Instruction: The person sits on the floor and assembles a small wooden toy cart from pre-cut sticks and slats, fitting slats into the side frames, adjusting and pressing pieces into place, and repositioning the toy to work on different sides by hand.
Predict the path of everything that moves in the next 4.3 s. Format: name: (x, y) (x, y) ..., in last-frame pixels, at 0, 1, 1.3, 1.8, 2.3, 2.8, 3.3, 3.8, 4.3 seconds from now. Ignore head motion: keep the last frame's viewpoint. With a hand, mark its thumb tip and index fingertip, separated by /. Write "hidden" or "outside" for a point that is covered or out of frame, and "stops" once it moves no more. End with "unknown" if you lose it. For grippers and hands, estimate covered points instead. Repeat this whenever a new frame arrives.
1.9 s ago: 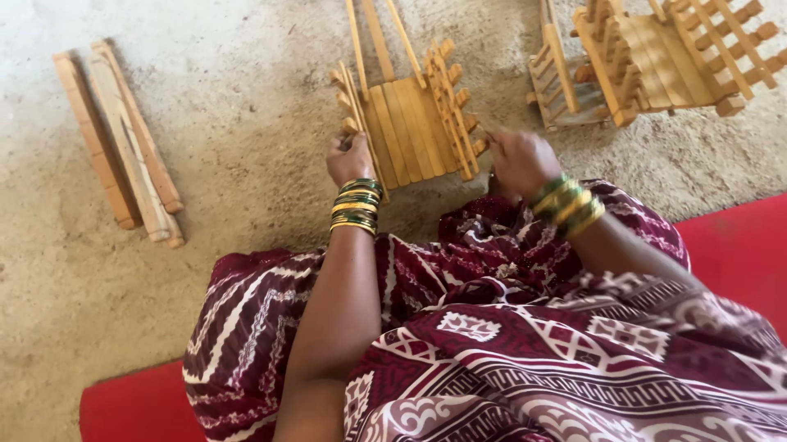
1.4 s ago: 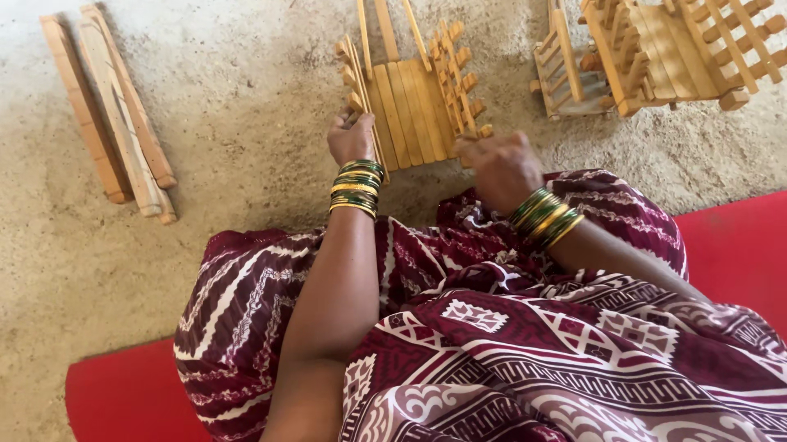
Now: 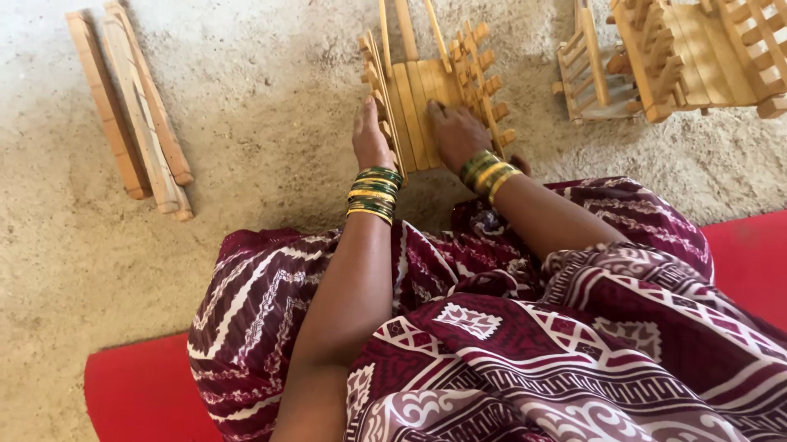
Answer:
small piece of sandpaper: (435, 106) (384, 116) hidden hidden hidden hidden (432, 150) (435, 70) (425, 81)
left hand: (366, 98)/(372, 97) (355, 100)/(375, 95) (374, 101)/(377, 93) (378, 104)/(378, 92) (391, 108)/(385, 96) (402, 109)/(389, 93) (400, 118)/(388, 98) (401, 119)/(388, 110) (401, 118)/(393, 104)
right hand: (439, 130)/(431, 108) (402, 119)/(383, 102) (402, 124)/(390, 104) (398, 106)/(391, 84) (433, 186)/(411, 157) (447, 172)/(448, 141) (443, 157)/(436, 135) (423, 99)/(424, 86) (428, 100)/(428, 88)

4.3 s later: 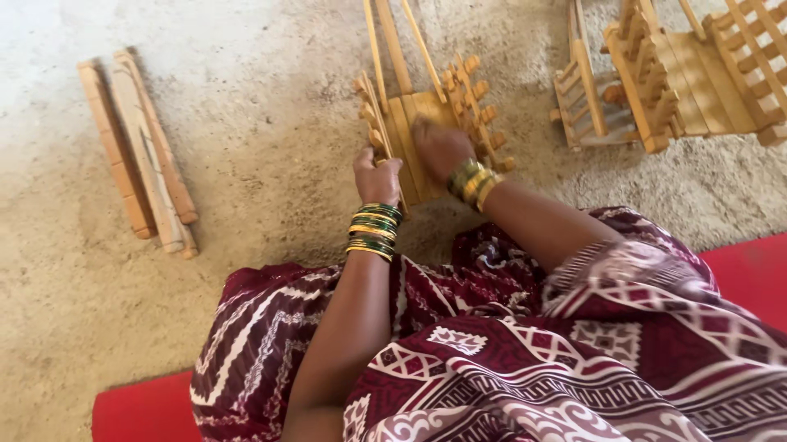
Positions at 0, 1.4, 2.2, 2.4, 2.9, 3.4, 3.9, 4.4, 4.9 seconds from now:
small piece of sandpaper: (421, 122) hidden hidden hidden (400, 176) (401, 166) (409, 208) (413, 213) hidden
left hand: (398, 158)/(389, 144) (391, 168)/(377, 150) (392, 159)/(391, 147) (393, 159)/(390, 146) (369, 137)/(384, 157) (361, 134)/(378, 157) (373, 133)/(383, 159) (378, 139)/(385, 150) (388, 157)/(386, 153)
right hand: (424, 139)/(424, 128) (449, 171)/(452, 158) (402, 111)/(396, 107) (406, 112)/(396, 106) (415, 184)/(398, 174) (408, 178)/(398, 174) (432, 212)/(424, 203) (435, 219)/(429, 213) (461, 184)/(460, 181)

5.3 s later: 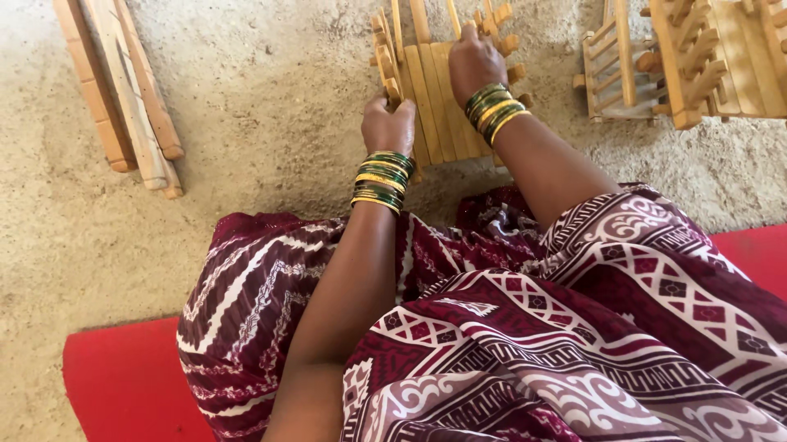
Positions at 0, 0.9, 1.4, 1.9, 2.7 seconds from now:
wooden toy cart: (445, 101) (448, 99) (449, 99) (460, 112) (459, 134)
small piece of sandpaper: hidden (418, 81) (488, 81) (524, 118) (527, 145)
left hand: (407, 101)/(402, 97) (411, 115)/(394, 98) (416, 106)/(400, 100) (421, 126)/(392, 111) (406, 153)/(406, 160)
right hand: (460, 56)/(464, 55) (428, 77)/(428, 76) (497, 91)/(489, 88) (519, 125)/(516, 119) (515, 148)/(512, 145)

